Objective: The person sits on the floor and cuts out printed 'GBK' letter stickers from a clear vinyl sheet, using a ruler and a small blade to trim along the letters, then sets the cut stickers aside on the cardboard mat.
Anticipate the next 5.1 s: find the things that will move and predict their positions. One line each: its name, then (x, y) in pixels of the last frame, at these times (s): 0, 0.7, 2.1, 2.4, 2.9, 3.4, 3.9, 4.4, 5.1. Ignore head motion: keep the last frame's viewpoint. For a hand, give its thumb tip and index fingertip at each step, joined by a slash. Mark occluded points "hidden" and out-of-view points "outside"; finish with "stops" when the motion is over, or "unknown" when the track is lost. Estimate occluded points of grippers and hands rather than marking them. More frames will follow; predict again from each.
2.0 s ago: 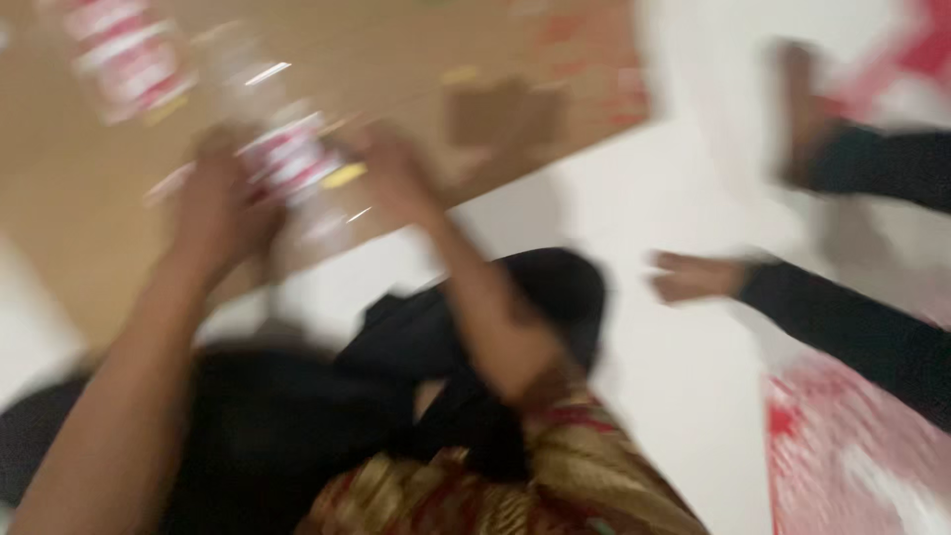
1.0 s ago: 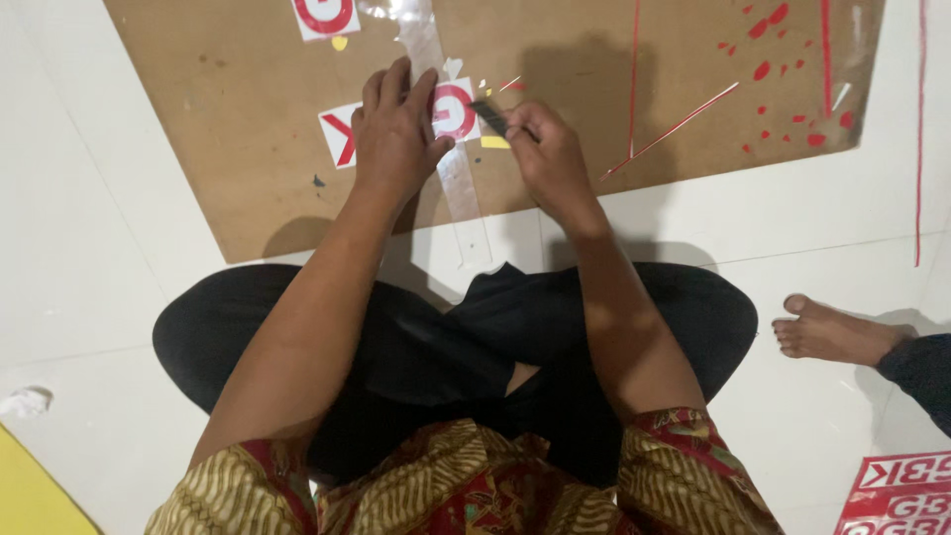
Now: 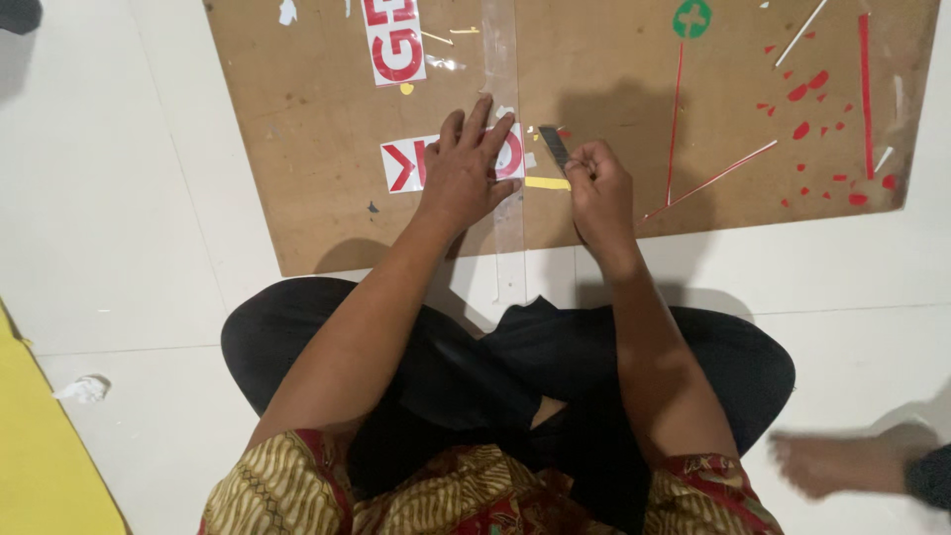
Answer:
small metal blade: (556, 147) (570, 149) stops
clear plastic ruler: (504, 152) (511, 182) (518, 202) stops
left hand: (514, 192)/(508, 117) (510, 195)/(516, 124) (512, 183)/(524, 134) stops
right hand: (572, 160)/(572, 162) (586, 164)/(585, 164) stops

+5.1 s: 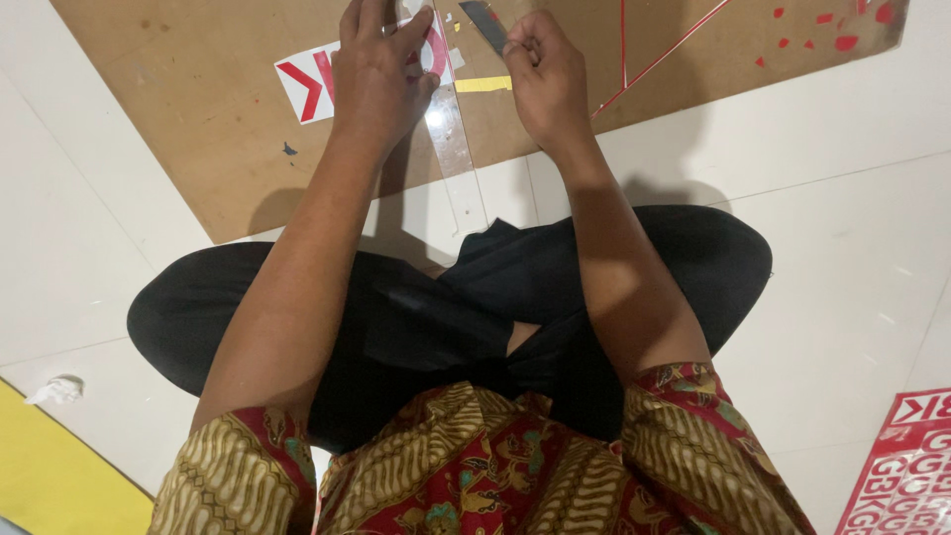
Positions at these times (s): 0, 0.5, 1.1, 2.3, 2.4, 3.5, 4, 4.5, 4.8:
small metal blade: (487, 28) (486, 26) (489, 23) (444, 34) (443, 34) (441, 46) (452, 97) (513, 166) (538, 139)
clear plastic ruler: (440, 104) (441, 103) (438, 108) (436, 116) (437, 116) hidden hidden (415, 137) (402, 138)
right hand: (514, 44)/(515, 49) (513, 45)/(515, 49) (505, 38)/(506, 37) (460, 61)/(457, 43) (459, 61)/(456, 42) (454, 64)/(441, 36) (466, 125)/(454, 96) (530, 183)/(521, 154) (541, 150)/(537, 129)

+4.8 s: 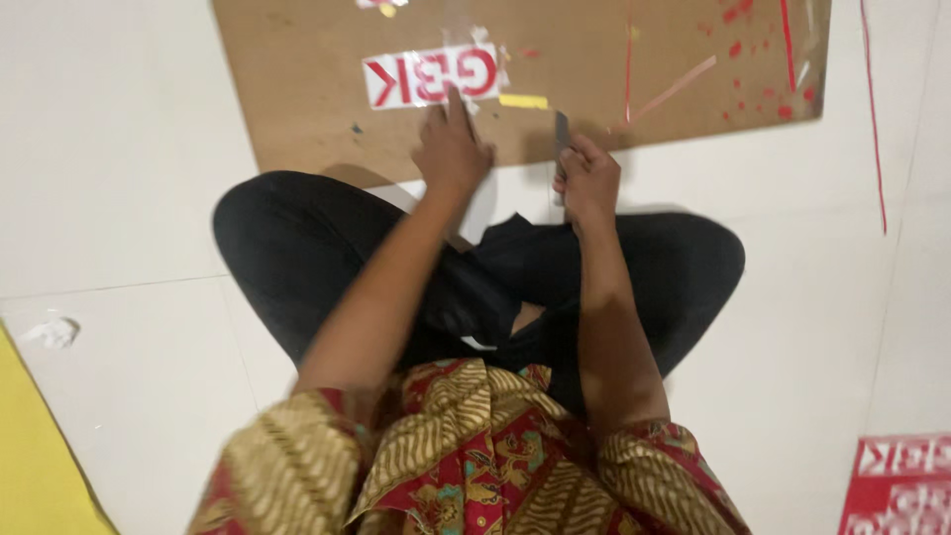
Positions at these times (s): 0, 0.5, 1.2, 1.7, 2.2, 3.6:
small metal blade: (562, 144) (569, 141) (576, 129) (576, 127) (565, 112) (572, 112)
clear plastic ruler: (464, 119) (519, 113) (549, 98) stops
short GBK sticker: (432, 76) (432, 76) (432, 76) (437, 59) outside outside
left hand: (486, 146)/(445, 82) (511, 154)/(515, 90) (400, 96)/(394, 20) (405, 84)/(395, 57) outside (404, 42)/outside
right hand: (564, 151)/(561, 138) (570, 139)/(575, 119) (574, 134)/(579, 117) (575, 133)/(576, 117) (568, 130)/(574, 113) (571, 125)/(575, 113)

